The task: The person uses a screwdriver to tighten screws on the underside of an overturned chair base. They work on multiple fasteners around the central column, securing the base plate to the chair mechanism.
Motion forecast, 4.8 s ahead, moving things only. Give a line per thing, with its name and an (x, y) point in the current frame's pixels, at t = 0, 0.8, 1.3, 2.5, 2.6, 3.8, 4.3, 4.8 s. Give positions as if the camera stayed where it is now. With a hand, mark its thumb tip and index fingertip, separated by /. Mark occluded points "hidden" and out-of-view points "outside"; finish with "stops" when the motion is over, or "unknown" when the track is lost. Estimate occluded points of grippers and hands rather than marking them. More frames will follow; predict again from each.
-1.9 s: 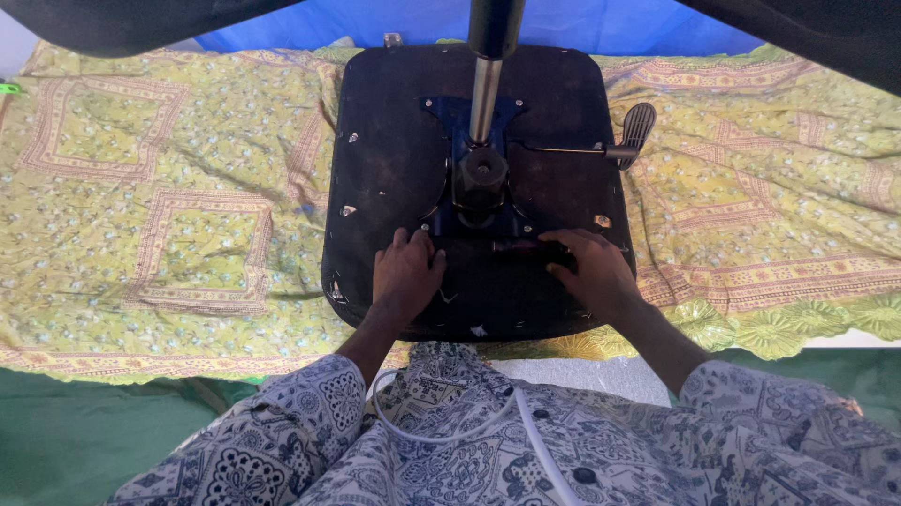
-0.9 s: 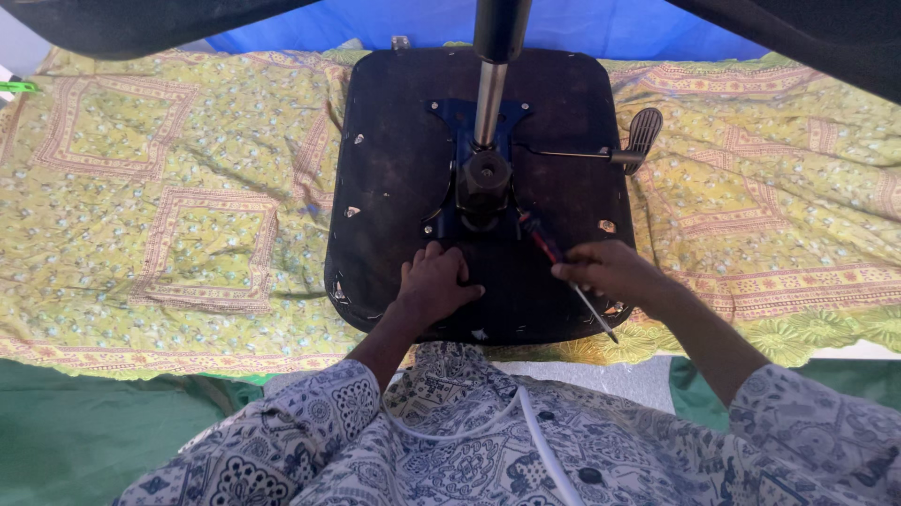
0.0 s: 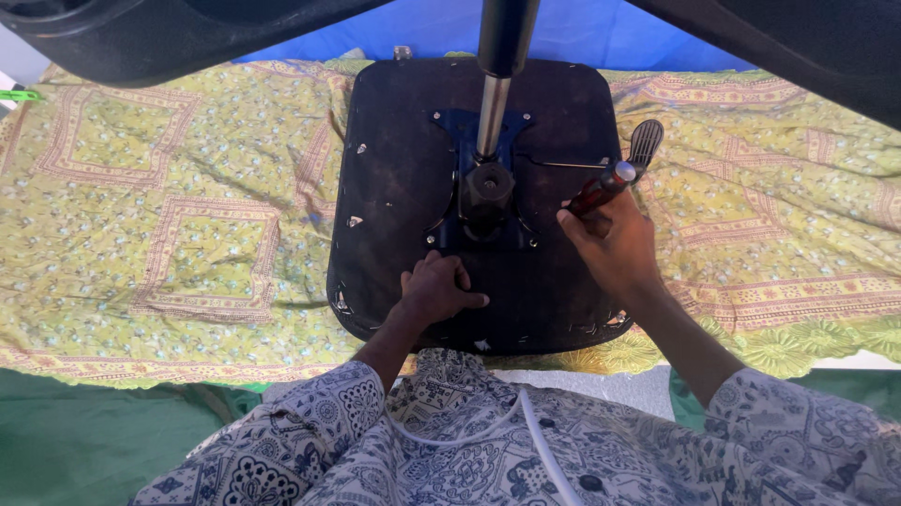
red-handled screwdriver: (591, 197) (598, 199) (587, 202) (572, 189) (573, 190) (564, 206) (560, 197) (560, 188)
left hand: (483, 305)/(460, 289) (484, 304)/(460, 290) (485, 304)/(461, 289) (576, 207)/(573, 179) (572, 205)/(574, 177) (531, 229)/(530, 228) (557, 205)/(574, 191) (567, 218)/(556, 198)
right hand: (565, 219)/(584, 202) (569, 216)/(594, 203) (560, 221)/(580, 207) (553, 201)/(578, 163) (556, 204)/(572, 172) (580, 219)/(567, 200) (553, 217)/(566, 173) (555, 192)/(572, 154)

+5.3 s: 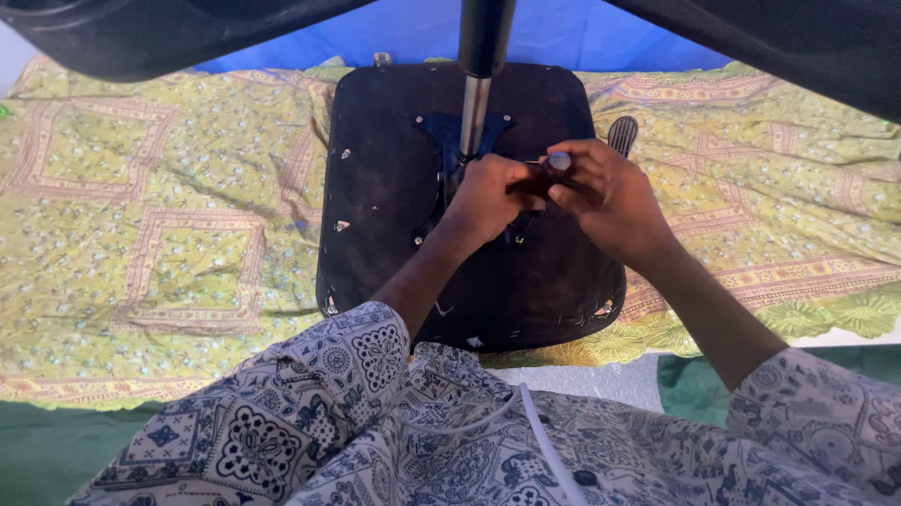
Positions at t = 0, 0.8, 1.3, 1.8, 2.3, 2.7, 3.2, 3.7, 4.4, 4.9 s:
red-handled screwdriver: (542, 183) (553, 177) (560, 187) (552, 189) (556, 184) (550, 180) (557, 182) (550, 183) (550, 177) (557, 179)
left hand: (539, 205)/(538, 187) (537, 198)/(542, 186) (556, 212)/(546, 188) (544, 208)/(537, 191) (548, 200)/(555, 180) (556, 206)/(542, 174) (559, 210)/(546, 188) (544, 209)/(547, 189) (548, 202)/(553, 183) (554, 204)/(556, 184)
right hand: (551, 194)/(551, 155) (563, 190)/(570, 147) (551, 194)/(553, 177) (544, 196)/(567, 169) (558, 192)/(561, 165) (549, 186)/(558, 162) (553, 183)/(576, 160) (555, 192)/(555, 165) stops

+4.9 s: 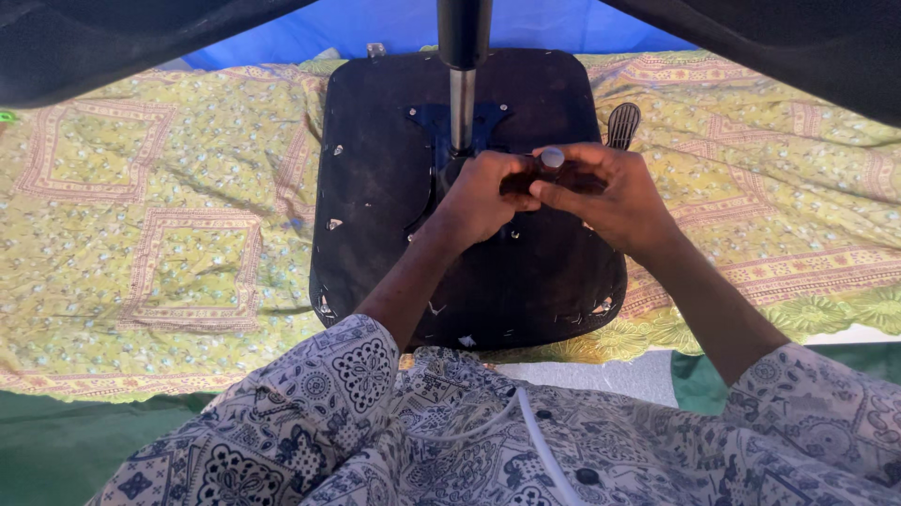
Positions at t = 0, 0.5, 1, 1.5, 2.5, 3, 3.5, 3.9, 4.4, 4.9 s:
left hand: (537, 203)/(539, 181) (545, 201)/(543, 172) (541, 203)/(526, 181) (543, 198)/(531, 176) (547, 201)/(523, 177) (543, 202)/(527, 183) (538, 195)/(529, 172) (540, 201)/(543, 171) (543, 201)/(523, 176) (541, 201)/(519, 185)

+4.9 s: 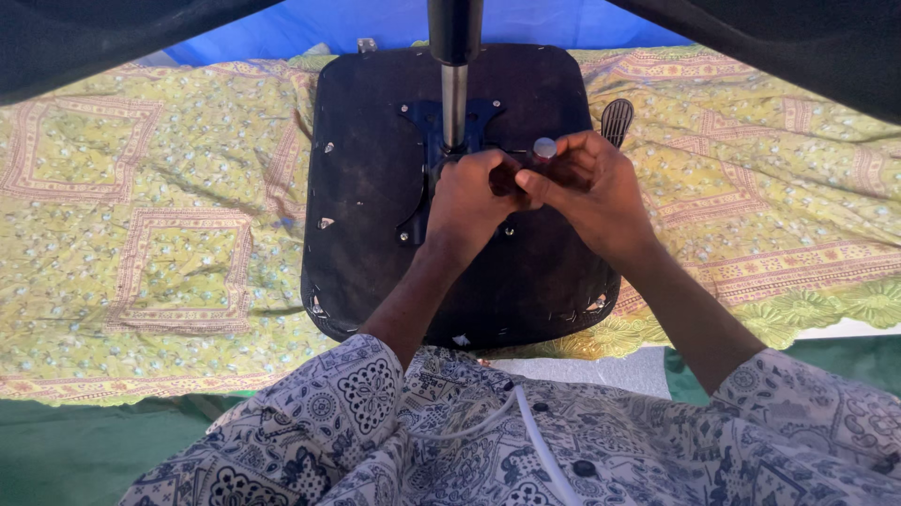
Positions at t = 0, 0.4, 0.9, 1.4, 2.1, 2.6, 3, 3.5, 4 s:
left hand: (535, 200)/(512, 183) (525, 198)/(533, 172) (531, 198)/(534, 166) (534, 205)/(517, 178) (535, 200)/(522, 174) (541, 198)/(514, 177) (528, 193)/(535, 170) (537, 197)/(532, 159) (539, 195)/(526, 158)
right hand: (530, 178)/(544, 155) (540, 185)/(537, 158) (535, 182)/(536, 152) (537, 178)/(540, 152) (535, 177)/(537, 153) (536, 175)/(544, 154) (545, 178)/(547, 147) (542, 172)/(546, 148) (546, 168)/(546, 145)

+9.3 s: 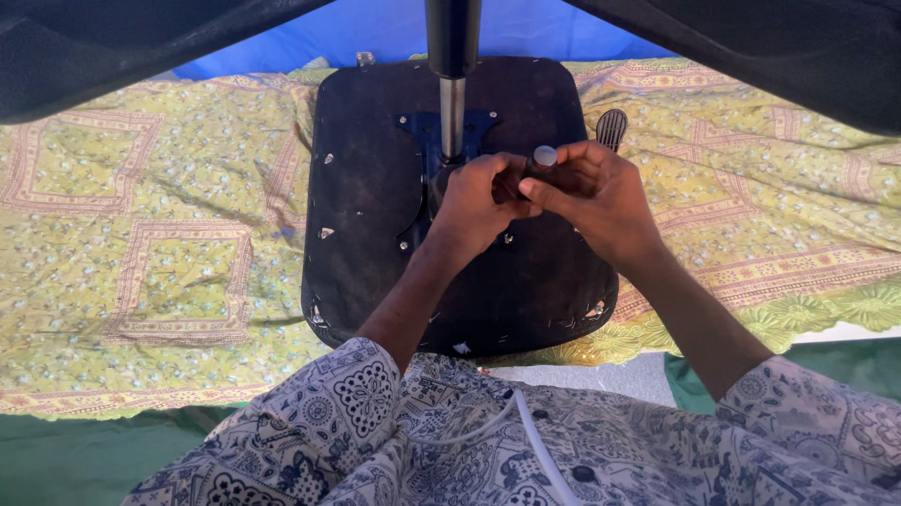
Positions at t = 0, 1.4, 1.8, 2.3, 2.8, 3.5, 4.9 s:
left hand: (537, 208)/(530, 171) (535, 208)/(526, 171) (533, 208)/(527, 170) (528, 204)/(530, 166) (539, 208)/(532, 175) (521, 198)/(528, 171) (529, 202)/(518, 179)
right hand: (535, 187)/(544, 164) (537, 187)/(535, 161) (540, 188)/(545, 163) (545, 188)/(549, 162) (570, 350)/(574, 363) (520, 205)/(537, 182) (530, 181)/(543, 149)

